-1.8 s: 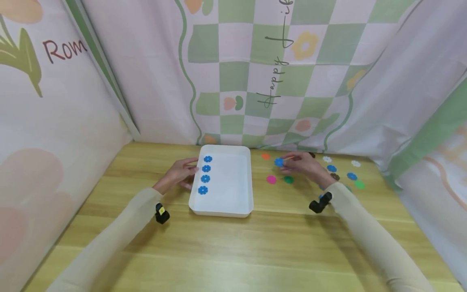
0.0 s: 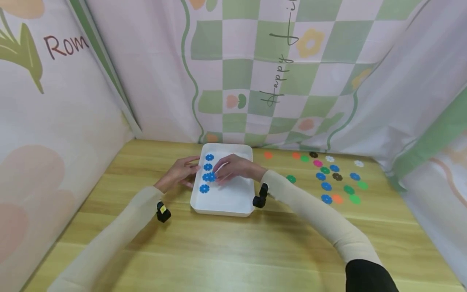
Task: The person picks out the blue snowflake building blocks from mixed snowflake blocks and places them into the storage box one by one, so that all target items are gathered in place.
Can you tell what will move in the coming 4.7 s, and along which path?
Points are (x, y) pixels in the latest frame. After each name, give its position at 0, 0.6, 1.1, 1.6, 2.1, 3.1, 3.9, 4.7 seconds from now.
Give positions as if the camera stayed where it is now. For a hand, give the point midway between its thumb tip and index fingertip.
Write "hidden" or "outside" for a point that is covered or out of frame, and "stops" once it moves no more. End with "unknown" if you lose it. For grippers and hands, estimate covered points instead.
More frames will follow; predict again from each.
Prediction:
blue snowflake block: (211, 177) (203, 200) stops
blue snowflake block: (326, 199) (326, 199) (326, 199) (326, 199) (326, 199) (326, 199) (310, 189) (302, 187)
right hand: (226, 173) (215, 194) (220, 188) (234, 169) (265, 161) (326, 191) (320, 191) (315, 184)

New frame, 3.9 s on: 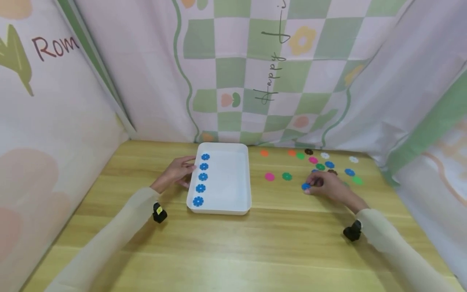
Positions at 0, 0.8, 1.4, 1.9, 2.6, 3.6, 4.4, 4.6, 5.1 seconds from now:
blue snowflake block: (306, 187) (297, 184) (280, 164) (256, 158) (226, 155) (220, 157) stops
right hand: (315, 188) (310, 181) (293, 162) (270, 157) (239, 154) (236, 154) (254, 147) (264, 145) (287, 147)

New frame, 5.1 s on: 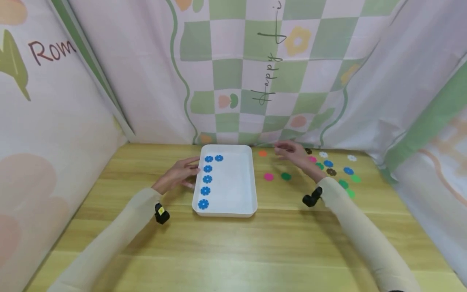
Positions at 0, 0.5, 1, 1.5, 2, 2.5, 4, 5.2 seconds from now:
blue snowflake block: (315, 172) (315, 172) (315, 172) (315, 171) (316, 171) (313, 169) (286, 156) (226, 163)
right hand: (285, 147) (312, 155) (325, 165) (325, 169) (328, 170) (323, 170) (300, 153) (240, 161)

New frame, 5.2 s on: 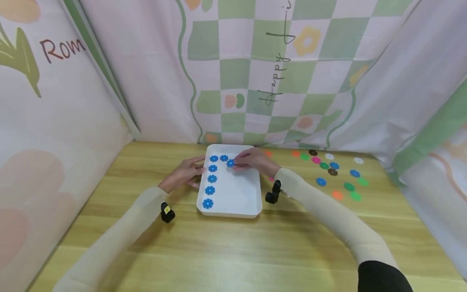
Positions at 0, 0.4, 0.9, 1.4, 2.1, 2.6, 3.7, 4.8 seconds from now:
right hand: (245, 161) (239, 165) (239, 163) (245, 157) (264, 151) (293, 151) (332, 177) (332, 183)

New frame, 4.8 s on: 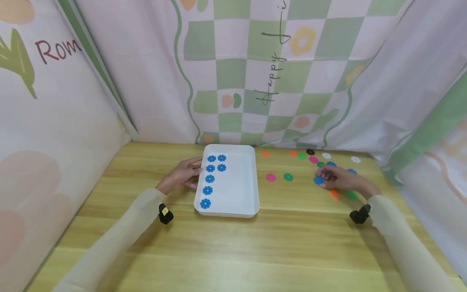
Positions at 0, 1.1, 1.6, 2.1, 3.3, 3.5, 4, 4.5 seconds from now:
blue snowflake block: (319, 180) (295, 165) (270, 159) (247, 156) (222, 178) stops
right hand: (329, 182) (308, 163) (284, 159) (263, 156) (236, 176) (236, 176) (241, 167) (249, 157)

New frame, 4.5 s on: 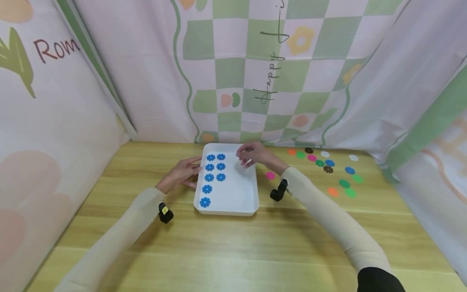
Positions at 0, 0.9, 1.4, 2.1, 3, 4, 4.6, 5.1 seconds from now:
blue snowflake block: (330, 163) (330, 163) (330, 163) (330, 163) (330, 162) (328, 163) (330, 162) (311, 151)
right hand: (248, 156) (292, 151) (315, 152) (338, 153) (338, 162) (339, 165) (342, 160) (326, 150)

